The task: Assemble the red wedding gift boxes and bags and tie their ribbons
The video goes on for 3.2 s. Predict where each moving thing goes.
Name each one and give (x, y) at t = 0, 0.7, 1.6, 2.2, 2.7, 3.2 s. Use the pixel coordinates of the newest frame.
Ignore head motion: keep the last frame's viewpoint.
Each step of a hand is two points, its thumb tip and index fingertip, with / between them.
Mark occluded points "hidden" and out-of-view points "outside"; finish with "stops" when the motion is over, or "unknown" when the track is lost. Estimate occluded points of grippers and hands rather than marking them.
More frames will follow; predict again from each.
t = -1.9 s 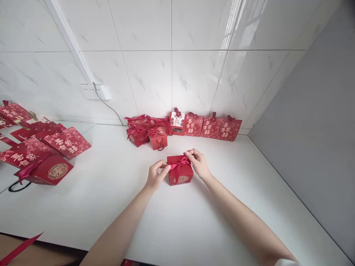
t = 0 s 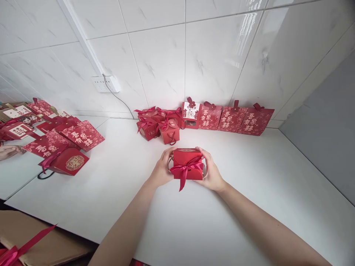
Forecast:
red gift box with round gold emblem, ribbon bow and beige cord handles: (187, 164) (190, 159) (189, 160) (188, 155) (186, 152) (178, 145)
left hand: (180, 172)/(176, 148) (180, 166)/(176, 145) (182, 162)/(177, 147) (170, 155)/(179, 148) (182, 160)/(176, 148) (168, 152)/(176, 155)
right hand: (189, 178)/(199, 149) (196, 162)/(199, 145) (197, 162)/(198, 147) (195, 160)/(197, 147) (196, 159)/(197, 148) (199, 158)/(200, 150)

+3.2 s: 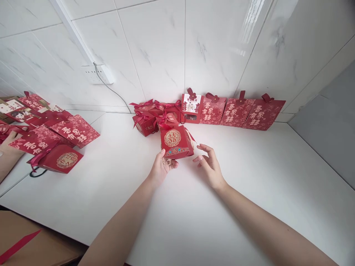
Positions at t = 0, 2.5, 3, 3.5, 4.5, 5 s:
red gift box with white label, ribbon bow and red cord handles: (168, 122) (168, 122) (168, 122) (168, 122) (166, 129) (158, 133)
right hand: (199, 156)/(200, 146) (205, 164)/(204, 157) unknown

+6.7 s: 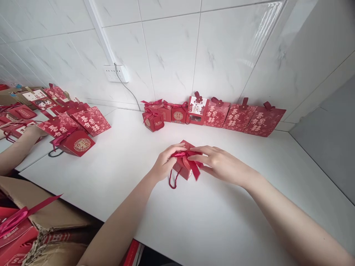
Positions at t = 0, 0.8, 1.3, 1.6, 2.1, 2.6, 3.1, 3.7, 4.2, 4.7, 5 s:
red gift box with white label, ribbon bow and red cord handles: (185, 160) (191, 165) (189, 167) (188, 167) (191, 166) (189, 164) (189, 165) (188, 165) (186, 166) stops
left hand: (174, 158)/(187, 150) (187, 163)/(188, 161) (193, 168)/(189, 161) (186, 162)/(187, 157) (178, 159)/(177, 158) (175, 154)/(171, 154) (176, 159)/(179, 152) (180, 157)/(181, 156) (177, 160)/(178, 154) (168, 157)/(175, 149) (180, 161)/(189, 161)
right hand: (201, 166)/(188, 160) (201, 156)/(201, 159) (196, 151)/(198, 157) (197, 148)/(199, 154) (200, 147)/(204, 153) (201, 158)/(202, 153) (198, 155)/(203, 155) (200, 145)/(200, 157) (196, 152)/(197, 162) (203, 149)/(205, 153) (197, 172)/(202, 171)

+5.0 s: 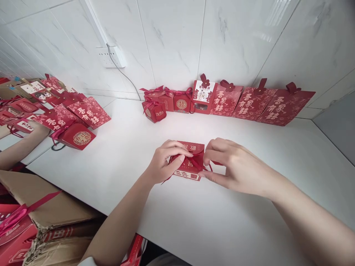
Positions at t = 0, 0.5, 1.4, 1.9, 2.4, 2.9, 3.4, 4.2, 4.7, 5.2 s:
red gift box with white label, ribbon bow and red cord handles: (188, 161) (189, 161) (193, 164) (193, 162) (194, 159) (194, 160) (194, 161) (193, 164) (197, 165) (198, 164)
left hand: (183, 156)/(193, 156) (184, 157)/(192, 153) (187, 160)/(190, 161) (186, 158)/(188, 158) (188, 153)/(189, 152) (188, 154)/(188, 154) (190, 157)/(190, 155) (192, 155)/(195, 156) (194, 160)/(197, 163) (199, 163)/(190, 172)
right hand: (203, 170)/(208, 168) (204, 155)/(204, 159) (200, 151)/(199, 146) (207, 142)/(206, 134) (201, 153)/(201, 145) (200, 152)/(205, 153) (202, 151)/(208, 148) (198, 156)/(200, 149) (207, 151)/(202, 149) (215, 150)/(203, 147)

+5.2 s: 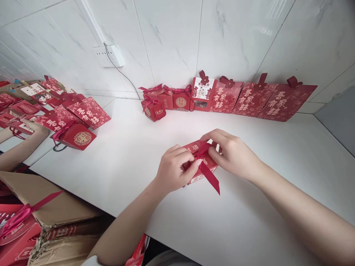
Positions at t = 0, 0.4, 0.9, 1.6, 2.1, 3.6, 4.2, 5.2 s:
left hand: (198, 160)/(189, 170) (198, 158)/(202, 153) (196, 157)/(200, 155) (175, 149)/(179, 149) (188, 164)/(186, 174) (193, 159)/(200, 155) (189, 161)/(187, 164) (177, 153)/(184, 148)
right hand: (214, 147)/(203, 144) (214, 158)/(202, 146) (206, 148)/(220, 166) (212, 160)/(221, 164) (209, 147)/(203, 148) (210, 151)/(203, 154) (206, 162)/(199, 162) (205, 159)/(201, 159)

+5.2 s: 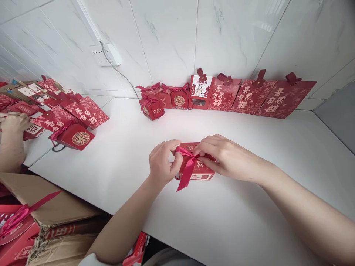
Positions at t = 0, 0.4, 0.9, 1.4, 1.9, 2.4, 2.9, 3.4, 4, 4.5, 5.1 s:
red gift box with white label, ribbon bow and red cord handles: (196, 162) (196, 162) (196, 162) (196, 162) (195, 163) (195, 162) (192, 162) (193, 160) (193, 159) (193, 159) (192, 155)
left hand: (174, 152)/(181, 146) (183, 153)/(187, 152) (184, 152)/(184, 156) (183, 160)/(181, 162) (181, 162)/(180, 162) (185, 160)/(184, 158) (174, 149)/(176, 148) (174, 148)/(178, 158) (182, 148)/(184, 153) (178, 145)/(178, 160) (178, 146)/(173, 157)
right hand: (202, 157)/(198, 158) (201, 157)/(197, 158) (201, 156)/(195, 155) (201, 156)/(193, 155) (201, 158)/(192, 158) (200, 156)/(193, 158) (204, 150)/(194, 151) (206, 151)/(195, 153) (209, 155)/(215, 162) (207, 158)/(222, 163) (210, 149)/(225, 157)

